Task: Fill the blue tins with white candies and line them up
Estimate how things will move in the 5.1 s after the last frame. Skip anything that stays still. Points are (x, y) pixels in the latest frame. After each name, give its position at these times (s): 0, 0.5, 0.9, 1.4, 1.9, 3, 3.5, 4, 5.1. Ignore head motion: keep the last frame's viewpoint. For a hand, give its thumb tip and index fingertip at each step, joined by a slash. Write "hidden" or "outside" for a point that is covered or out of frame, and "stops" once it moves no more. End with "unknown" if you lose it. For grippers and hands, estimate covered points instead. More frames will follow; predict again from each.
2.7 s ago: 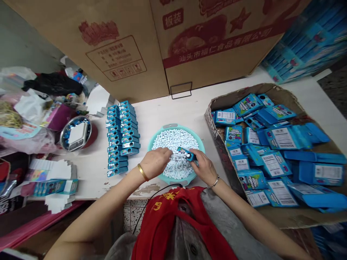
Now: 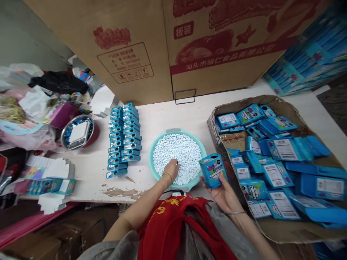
metal scoop: (161, 157) (183, 158) (179, 161) (187, 161) (165, 149) (188, 160) (173, 160) (179, 161) (175, 163)
blue candy tin: (213, 170) (211, 166) (197, 163) (196, 163) (198, 159) (195, 162) (200, 159) (202, 162) (203, 158)
left hand: (179, 165)/(178, 163) (177, 164)/(177, 158) (173, 166)/(174, 161) (176, 162)/(177, 161) (160, 151)/(162, 151) (178, 161)/(180, 162) (170, 162)/(172, 161) (169, 164)/(172, 160) (171, 166)/(173, 164)
right hand: (219, 174)/(210, 168) (211, 173)/(217, 166) (199, 170)/(201, 163) (198, 169)/(198, 161) (201, 165)/(203, 158) (200, 169)/(196, 159) (201, 166)/(203, 157) (203, 170)/(206, 161) (204, 166)/(206, 158)

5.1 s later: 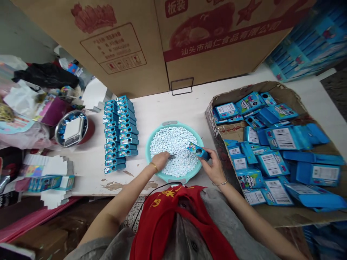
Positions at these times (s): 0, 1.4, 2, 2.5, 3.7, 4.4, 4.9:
metal scoop: (172, 156) (198, 166) (128, 163) (155, 167) (174, 158) (178, 160) hidden
blue candy tin: (198, 151) (193, 169) (127, 168) (128, 159) stops
blue candy tin: (250, 180) (250, 180) (245, 184) (237, 171) (200, 153) (186, 159) (203, 154)
left hand: (167, 159)/(170, 158) (189, 175)/(192, 161) (125, 172)/(124, 167) (149, 172)/(151, 169) (167, 164)/(168, 158) (167, 160)/(168, 161) (173, 158)/(177, 155)
right hand: (200, 158)/(202, 150) (197, 175)/(197, 165) (238, 183)/(240, 175) (223, 167)/(225, 159) (196, 159)/(202, 152) (190, 164)/(188, 156) (198, 159)/(205, 152)

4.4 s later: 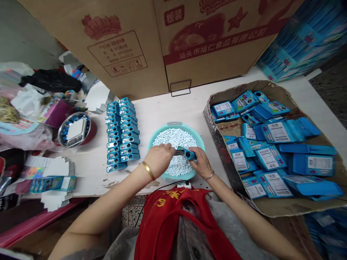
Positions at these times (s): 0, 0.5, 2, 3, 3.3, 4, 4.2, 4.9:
metal scoop: (179, 152) hidden hidden (185, 150) (168, 148) (177, 153) (182, 154) (183, 144)
blue candy tin: (187, 153) (202, 147) (202, 146) (189, 150) (194, 146) (192, 149) (186, 152) (183, 159)
left hand: (169, 152)/(169, 153) (174, 155)/(178, 152) (178, 156)/(181, 152) (174, 152)/(175, 153) (163, 151)/(165, 151) (168, 158)/(172, 154) (171, 157)/(174, 155) (180, 157)/(178, 151)
right hand: (190, 158)/(188, 150) (198, 152)/(205, 145) (200, 152)/(205, 145) (193, 157)/(189, 147) (197, 153)/(196, 143) (196, 156)/(195, 147) (192, 159)/(187, 150) (183, 161)/(185, 154)

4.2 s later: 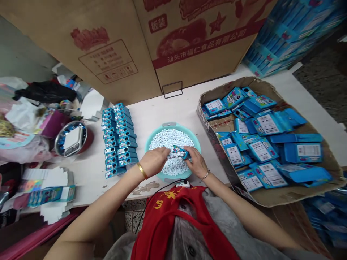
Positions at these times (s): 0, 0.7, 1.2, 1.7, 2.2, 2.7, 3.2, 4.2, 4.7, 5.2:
metal scoop: (176, 154) (176, 144) (165, 148) (123, 164) (129, 166) (146, 165) (154, 161) (176, 151) (160, 147) (179, 153)
blue candy tin: (181, 152) (179, 157) (167, 159) (133, 171) (133, 169) (128, 169) stops
blue candy tin: (234, 155) (234, 155) (234, 155) (243, 138) (216, 159) (195, 166) (197, 170) (180, 151) (187, 148) (197, 145)
left hand: (166, 158)/(169, 156) (175, 157)/(172, 151) (166, 162)/(163, 156) (130, 175)/(127, 168) (124, 176)/(124, 168) (140, 173)/(141, 167) (173, 161)/(175, 159) (166, 156)/(168, 153) (155, 151)/(158, 150) (173, 157)/(174, 152)
right hand: (187, 158)/(182, 149) (178, 161)/(180, 153) (230, 157)/(225, 143) (241, 147)/(245, 131) (226, 155)/(208, 151) (198, 168)/(197, 166) (205, 162)/(201, 164) (186, 157)/(182, 149) (192, 154)/(190, 146) (197, 151)/(200, 143)

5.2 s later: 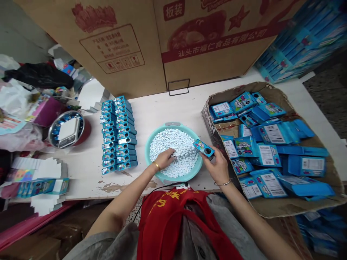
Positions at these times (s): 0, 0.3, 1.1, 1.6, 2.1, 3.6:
metal scoop: (182, 155) (177, 155) (171, 153) (183, 154) (187, 155) (182, 159)
blue candy tin: (204, 149) (190, 152) (199, 149) (205, 149) (188, 154) (185, 159)
left hand: (175, 158)/(177, 153) (168, 160)/(171, 155) (165, 155)/(168, 155) (174, 160)/(176, 155) (177, 157)/(178, 157) (175, 163)/(174, 165)
right hand: (203, 155)/(206, 147) (195, 158)/(192, 149) (200, 155)/(201, 147) (204, 156)/(206, 147) (192, 160)/(187, 150) (188, 163)/(184, 154)

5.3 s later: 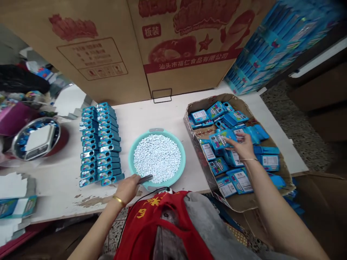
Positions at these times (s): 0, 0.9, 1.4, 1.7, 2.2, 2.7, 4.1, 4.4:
metal scoop: (145, 178) (155, 164) (160, 155) (163, 156) (151, 145) (163, 156) stops
blue candy tin: hidden (186, 157) (183, 154) (171, 155) (173, 152) (179, 146) stops
left hand: (140, 182)/(143, 181) (161, 160)/(163, 157) (155, 162)/(156, 157) (153, 164)/(156, 158) (142, 152)/(146, 150) (157, 162)/(160, 158) (157, 162)/(161, 160) (157, 166)/(159, 160)

